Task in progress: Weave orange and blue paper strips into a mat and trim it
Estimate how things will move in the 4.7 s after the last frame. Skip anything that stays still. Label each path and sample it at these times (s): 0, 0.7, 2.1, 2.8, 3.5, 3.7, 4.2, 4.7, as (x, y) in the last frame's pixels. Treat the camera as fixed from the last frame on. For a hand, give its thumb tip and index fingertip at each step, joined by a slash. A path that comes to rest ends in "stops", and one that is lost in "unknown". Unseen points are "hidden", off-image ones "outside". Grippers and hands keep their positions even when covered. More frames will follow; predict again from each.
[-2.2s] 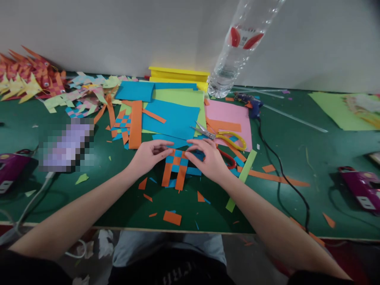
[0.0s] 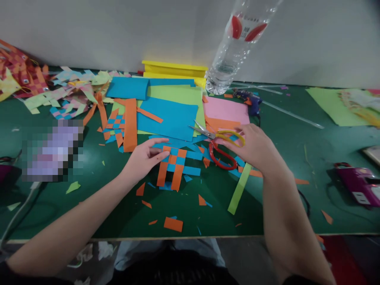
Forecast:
orange and blue woven paper mat: (173, 162) (168, 152) (165, 145) (163, 146) (157, 141) stops
scissors with red and yellow handles: (219, 142) (219, 142) (215, 148) (214, 145) (213, 142) (215, 143) (208, 144) (209, 142)
left hand: (170, 151)/(169, 141) (162, 141)/(161, 142) (156, 137)/(153, 140) (155, 137)/(153, 140) (153, 135)/(150, 131) stops
right hand: (221, 140)/(231, 131) (217, 150)/(225, 137) (213, 157)/(209, 142) (213, 152)/(212, 143) (210, 154)/(213, 136) (210, 154)/(214, 136) (204, 156)/(207, 138) (203, 154)/(208, 135)

